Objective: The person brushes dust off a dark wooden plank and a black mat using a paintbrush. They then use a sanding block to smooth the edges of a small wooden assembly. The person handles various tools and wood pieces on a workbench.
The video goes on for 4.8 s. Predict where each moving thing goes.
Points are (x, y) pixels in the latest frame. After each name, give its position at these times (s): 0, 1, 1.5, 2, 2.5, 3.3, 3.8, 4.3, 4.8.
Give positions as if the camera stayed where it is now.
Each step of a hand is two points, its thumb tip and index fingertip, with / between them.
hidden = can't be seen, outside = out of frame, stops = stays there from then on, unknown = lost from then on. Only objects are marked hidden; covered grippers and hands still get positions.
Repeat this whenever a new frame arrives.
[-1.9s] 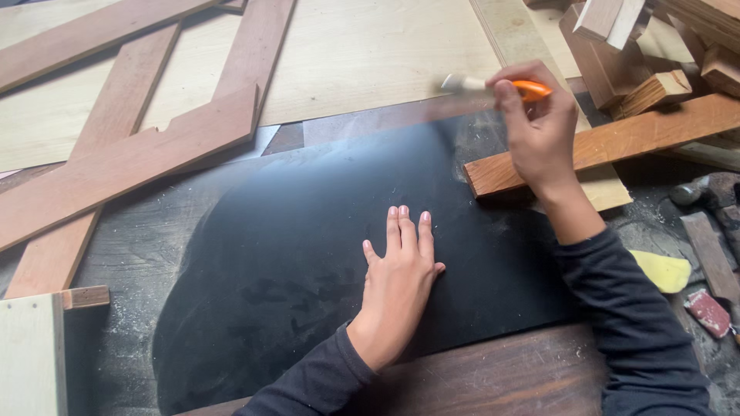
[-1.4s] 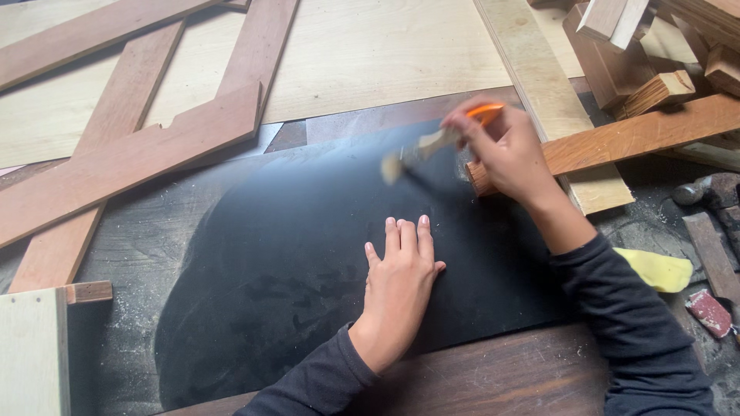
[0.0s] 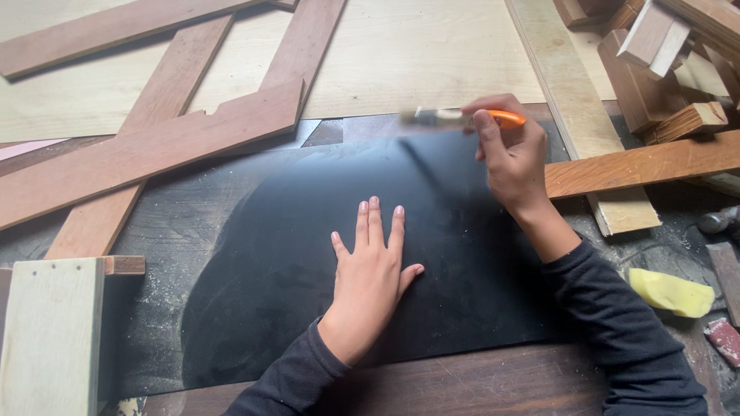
paintbrush with orange-tipped handle: (460, 119) (416, 167) (410, 142) (402, 110) (377, 149) (357, 169) (351, 128) (313, 183) (327, 147)
left hand: (422, 268)/(399, 203) (402, 275)/(373, 213) (390, 282)/(361, 212) (392, 281)/(361, 214) (393, 282)/(359, 219) (352, 315)/(319, 245) (354, 317)/(320, 247) (354, 315)/(319, 246) (334, 330)/(294, 270)
right hand: (476, 111)/(465, 114) (431, 125)/(421, 145) (432, 115)/(420, 130) (416, 119)/(411, 114) (397, 128)/(389, 137) (374, 132)/(364, 148) (359, 126)/(356, 122) (329, 154)/(322, 166) (337, 151)/(335, 149)

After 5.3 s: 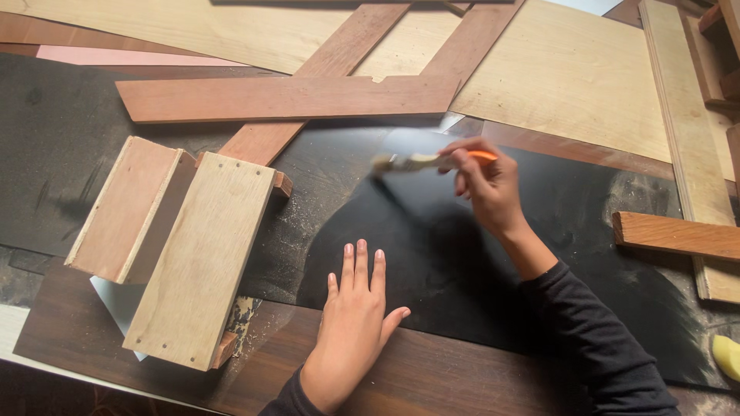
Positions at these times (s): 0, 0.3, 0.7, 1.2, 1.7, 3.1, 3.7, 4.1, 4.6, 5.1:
paintbrush with orange-tipped handle: (432, 161) (470, 141) (466, 141) (441, 228) (427, 360) (454, 414) (582, 387) (586, 393) outside outside
left hand: (407, 310)/(378, 249) (406, 309)/(377, 250) (403, 308)/(375, 251) (405, 330)/(381, 272) (420, 407)/(403, 347) outside/(408, 378) outside/(501, 366) outside/(549, 374) outside/(588, 387) outside
right hand: (455, 151)/(443, 150) (480, 143)/(477, 137) (473, 149)/(469, 143) (446, 245)/(447, 235) (432, 380)/(431, 369) outside outside/(600, 397) outside/(607, 400) outside outside

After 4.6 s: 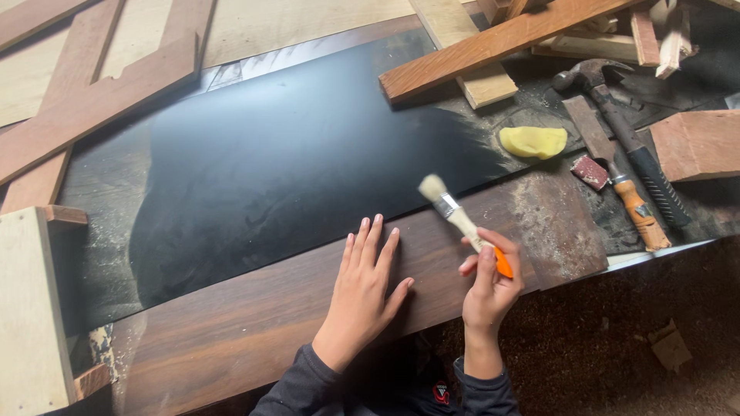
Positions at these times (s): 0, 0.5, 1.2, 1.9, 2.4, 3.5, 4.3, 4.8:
paintbrush with orange-tipped handle: (465, 224) (471, 249) (440, 269) (501, 257) (522, 260) (583, 309) (612, 327) (480, 276)
left hand: (409, 280)/(393, 229) (434, 296)/(426, 243) (442, 326)/(433, 275) (443, 322)/(419, 266) (465, 334)/(439, 273) (502, 352)/(483, 280) (499, 349)/(487, 289) (463, 322)/(432, 258)
right hand: (485, 246)/(479, 231) (492, 276)/(486, 259) (468, 279)/(458, 268) (504, 285)/(503, 269) (536, 292)/(535, 277) (605, 352)/(599, 338) (642, 367)/(628, 351) (514, 296)/(499, 284)

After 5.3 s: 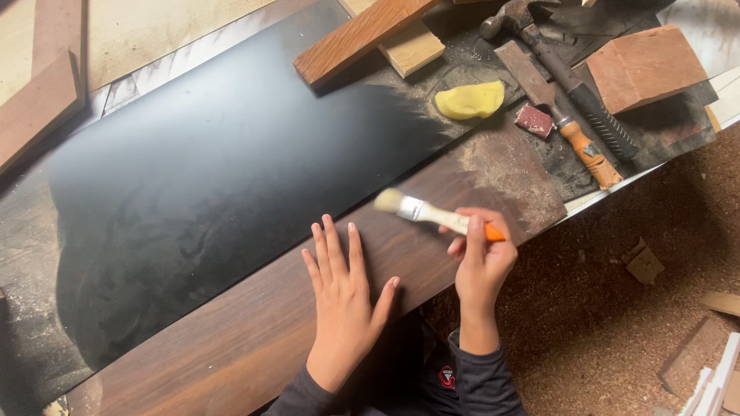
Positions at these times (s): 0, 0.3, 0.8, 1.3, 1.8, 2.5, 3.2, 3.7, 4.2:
paintbrush with orange-tipped handle: (439, 216) (468, 201) (486, 208) (502, 241) (516, 237) (445, 224) (479, 165) (444, 174) (429, 174)
left hand: (395, 277)/(346, 228) (393, 278)/(346, 228) (397, 282)/(354, 231) (407, 294)/(375, 240) (412, 303)/(385, 249) (424, 297)/(409, 246) (475, 239)/(462, 190) (464, 213)/(460, 173) (455, 208)/(445, 168)
right hand: (475, 218)/(462, 212) (496, 216)/(496, 205) (520, 221)/(515, 213) (549, 248)/(532, 241) (530, 262)/(531, 249) (454, 258)/(455, 240) (483, 200)/(490, 179) (453, 212)/(458, 189) (450, 211)/(453, 192)

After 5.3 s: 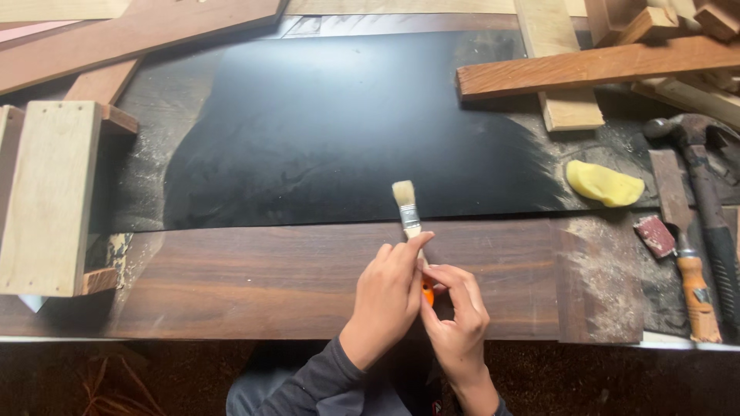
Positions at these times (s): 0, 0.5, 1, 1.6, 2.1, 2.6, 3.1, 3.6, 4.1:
paintbrush with orange-tipped handle: (414, 237) (414, 228) (441, 224) stops
yellow sponge: (604, 184) (604, 184) (604, 184) (609, 155) (545, 177) (463, 188) (459, 176) stops
small dark red sanding block: (654, 236) (654, 236) (654, 236) (654, 236) (654, 236) (654, 236) (654, 236) (654, 236) (691, 210)
left hand: (418, 267)/(429, 234) (454, 263)/(456, 240) (526, 245)/(536, 220) (578, 167)/(588, 133) (520, 190)/(526, 159) (447, 201)/(444, 171) (457, 194)/(467, 150) (602, 210)/(627, 186) (626, 210)/(652, 187)
right hand: (419, 293)/(429, 266) (458, 273)/(468, 254) (537, 252)/(550, 234) (598, 181)/(628, 147) (542, 205)/(570, 170) (476, 208)/(489, 170) (502, 219)/(520, 180) (634, 233)/(666, 211) (645, 222)/(674, 204)

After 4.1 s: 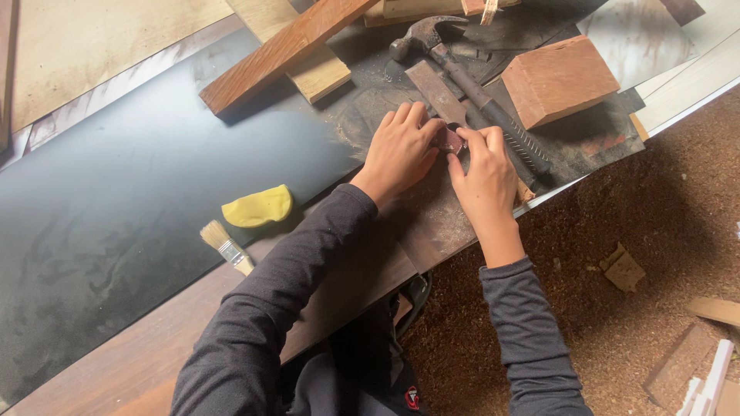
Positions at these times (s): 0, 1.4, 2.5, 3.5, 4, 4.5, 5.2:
small dark red sanding block: (450, 140) (452, 143) (401, 159) (294, 257) (298, 249) stops
left hand: (434, 152)/(439, 123) (434, 152)/(434, 130) (388, 169)/(387, 149) (296, 263)/(282, 252) (321, 252)/(301, 236) (415, 218)/(407, 196) (476, 171)/(502, 140)
right hand: (451, 156)/(461, 130) (454, 158)/(460, 139) (410, 175)/(415, 152) (313, 260)/(301, 240) (334, 256)/(323, 230) (422, 222)/(422, 194) (492, 175)/(509, 150)

